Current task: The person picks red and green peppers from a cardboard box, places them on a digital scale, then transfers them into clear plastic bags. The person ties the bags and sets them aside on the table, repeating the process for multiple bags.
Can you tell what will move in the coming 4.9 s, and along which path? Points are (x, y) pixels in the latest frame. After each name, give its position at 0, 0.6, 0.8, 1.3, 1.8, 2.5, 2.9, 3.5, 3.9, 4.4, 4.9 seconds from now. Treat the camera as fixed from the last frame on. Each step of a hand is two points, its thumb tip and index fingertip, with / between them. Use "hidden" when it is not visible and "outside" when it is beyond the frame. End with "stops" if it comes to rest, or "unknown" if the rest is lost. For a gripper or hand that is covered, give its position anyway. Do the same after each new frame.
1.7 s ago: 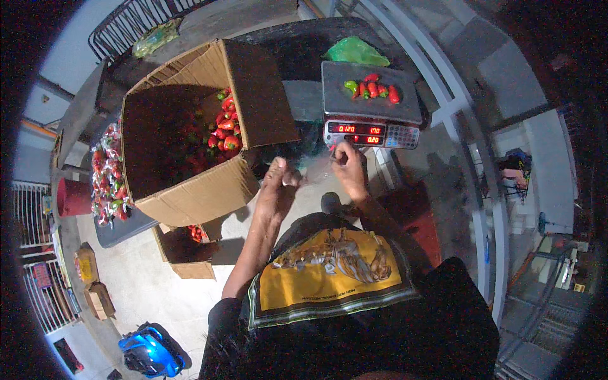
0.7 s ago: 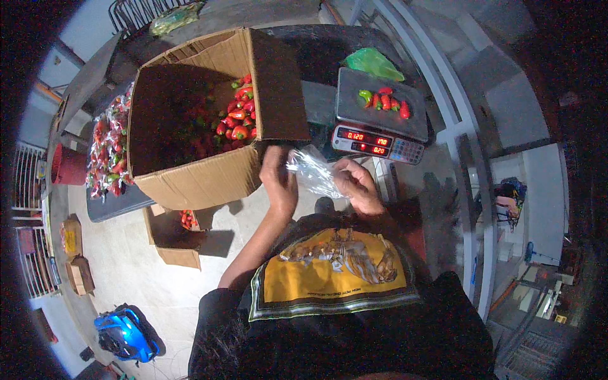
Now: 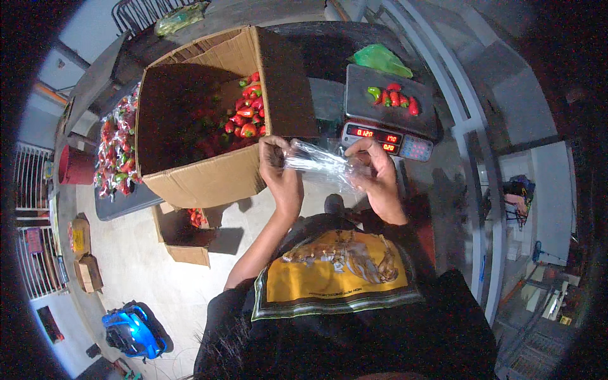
clear plastic bag: (321, 163) (351, 152) (341, 144) (331, 157) (338, 163) (343, 148) (347, 138) (345, 131) (348, 123) (364, 115) (353, 118)
handful of red peppers: (404, 102) (404, 102) (404, 102) (404, 102) (404, 102) (395, 102) (400, 103) (413, 97) (385, 114) (364, 114) hidden
left hand: (299, 149)/(290, 148) (334, 175)/(331, 151) (313, 158)/(300, 136) (317, 162)/(313, 147) (325, 161)/(327, 170) (338, 146)/(338, 150) (340, 135)/(339, 140) (337, 125)/(334, 128) (339, 123)/(340, 119) (359, 143)/(357, 130) (344, 97)/(348, 106)
right hand: (350, 169)/(353, 152) (369, 138)/(373, 132) (372, 135)/(376, 129) (353, 153)/(354, 137) (365, 153)/(358, 142) (387, 105)/(396, 97) (392, 105)/(399, 99) (408, 98)/(416, 96) (388, 117)/(385, 116) (377, 120)/(361, 117) (338, 130)/(330, 125)

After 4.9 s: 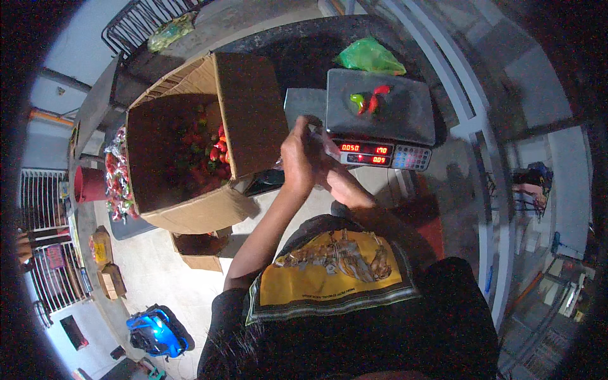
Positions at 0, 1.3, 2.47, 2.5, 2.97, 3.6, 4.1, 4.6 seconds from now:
clear plastic bag: (321, 144) (324, 151) (310, 106) (311, 99) (289, 116) (306, 110) (291, 98) (316, 87)
handful of red peppers: hidden (322, 145) (314, 138) (313, 134) (279, 161) (294, 148) (275, 148) (305, 136)
handful of green and red peppers: (369, 101) (372, 112) (340, 115) (336, 109) (302, 140) (310, 129) (301, 125) (335, 106)
left hand: (307, 124)/(318, 129) (302, 131)/(299, 125) (274, 79)/(274, 75) (279, 77)/(277, 74) (284, 58)/(286, 55) (300, 63)/(295, 55) (278, 41)/(282, 45) (316, 42)/(305, 36)
right hand: (314, 153)/(308, 145) (369, 106)/(368, 107) (324, 102)/(321, 97) (325, 91)/(321, 85) (315, 108)/(323, 96) (310, 115)/(302, 109) (346, 98)/(330, 81) (356, 32)/outside

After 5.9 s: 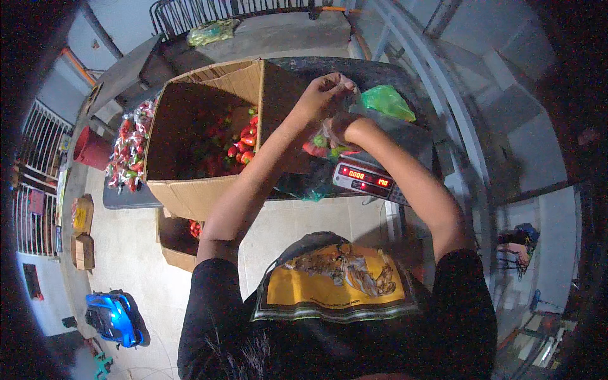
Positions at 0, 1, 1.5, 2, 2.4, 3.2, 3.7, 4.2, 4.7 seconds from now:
clear plastic bag: (333, 131) (344, 137) (358, 120) (338, 143) (331, 140) (337, 130) (354, 115) (337, 113) (324, 99)
handful of red peppers: (314, 150) (327, 158) (326, 142) (323, 169) (317, 149) (323, 152) (337, 140) (350, 148) (347, 139)
handful of green and red peppers: (332, 146) (344, 152) (346, 148) (333, 159) (332, 157) (341, 156) (359, 144) (368, 131) (353, 117)
left hand: (350, 80)/(352, 87) (371, 93)/(373, 95) (373, 67)/(373, 75) (384, 85)/(383, 91) (359, 95)/(357, 102) (351, 75)/(349, 81) (360, 67)/(363, 63) (365, 111)/(363, 110) (335, 94)/(345, 103)
right hand: (324, 124)/(324, 118) (345, 125)/(345, 126) (436, 109)/(429, 103) (343, 152)/(327, 146) (325, 146)/(325, 133) (355, 116)/(353, 109) (341, 117)/(339, 99) (334, 102)/(328, 97) (377, 88)/(358, 86)

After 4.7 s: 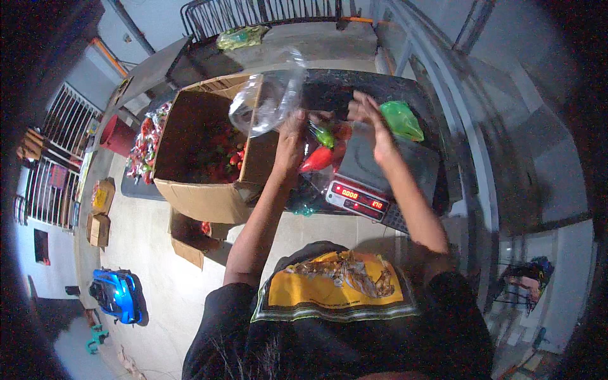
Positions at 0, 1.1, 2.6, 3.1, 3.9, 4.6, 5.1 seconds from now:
clear plastic bag: (296, 119) (293, 138) (307, 134) (313, 146) (302, 174) (273, 185) (274, 148)
handful of red peppers: (318, 159) (286, 184) hidden hidden (295, 189) (268, 195) hidden
handful of green and red peppers: (326, 137) hidden hidden hidden hidden (286, 183) hidden
left hand: (305, 113)/(320, 122) (284, 147)/(289, 137) (293, 149)/(302, 137) (307, 157)/(316, 147) (299, 167)/(304, 154) (278, 166)/(285, 165) (275, 162)/(281, 146)
right hand: (359, 105)/(344, 102) (270, 149)/(280, 124) (358, 57)/(367, 44) (322, 148)/(329, 113) (309, 160)/(305, 145) (294, 157)/(300, 160) (331, 163)/(335, 169)

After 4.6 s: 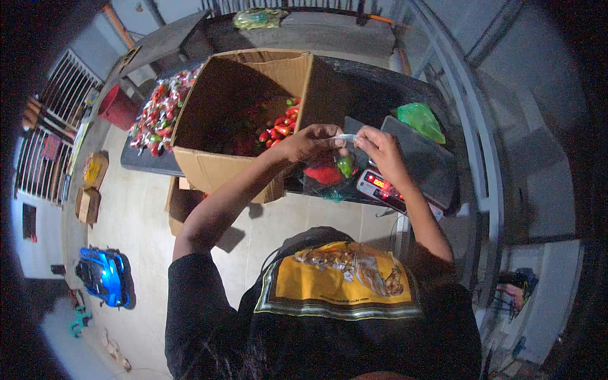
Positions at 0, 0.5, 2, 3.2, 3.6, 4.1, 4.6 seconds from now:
clear plastic bag: (331, 165) (343, 128) (429, 197) (413, 179) (377, 134) (411, 141) (389, 163)
handful of red peppers: (324, 175) hidden (421, 203) (412, 181) (413, 166) (414, 149) (377, 167)
handful of green and red peppers: (345, 165) hidden (448, 198) hidden hidden (409, 131) (402, 168)
left hand: (341, 147)/(345, 147) (345, 142)/(354, 128) (436, 180)/(452, 178) (409, 151)/(414, 142) (383, 130)/(381, 123) (404, 119)/(402, 117) (394, 144)/(394, 143)
right hand: (358, 141)/(361, 145) (394, 152)/(393, 159) (416, 146)/(411, 140) (414, 137)/(404, 130) (402, 137)/(399, 144) (398, 142)/(388, 142) (409, 141)/(407, 137)

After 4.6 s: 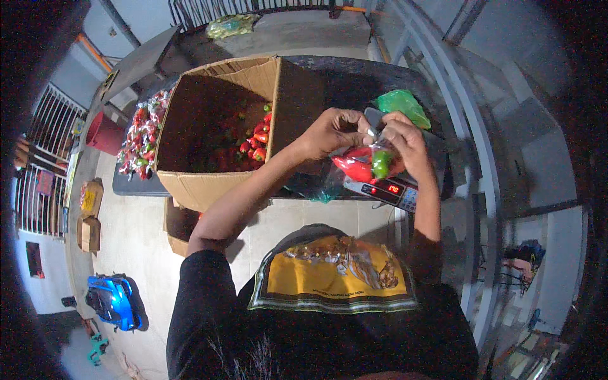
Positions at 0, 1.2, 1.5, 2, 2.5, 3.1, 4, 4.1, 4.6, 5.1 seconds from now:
clear plastic bag: (366, 160) (362, 152) (385, 126) (370, 138) (382, 140) (360, 105) (326, 168) (324, 174) (302, 180) (293, 183)
handful of red peppers: (354, 165) (354, 162) (383, 133) (371, 135) (382, 145) (354, 94) (328, 174) (326, 177) (302, 184) (294, 188)
handful of green and red peppers: (381, 162) (366, 150) (376, 119) hidden hidden hidden hidden hidden hidden hidden
left hand: (368, 139)/(367, 138) (364, 137)/(362, 133) (361, 115)/(361, 116) (356, 140)/(354, 138) (378, 128)/(376, 127) (365, 123)/(366, 105) (322, 151)/(320, 139) (316, 150)/(313, 139) (293, 152)/(285, 145) (285, 161)/(274, 148)
right hand: (385, 133)/(383, 128) (372, 121)/(367, 124) (370, 123)/(349, 117) (360, 151)/(360, 150) (383, 122)/(381, 132) (373, 104)/(376, 99) (337, 142)/(340, 134) (334, 146)/(337, 137) (309, 147)/(313, 144) (297, 151)/(298, 150)

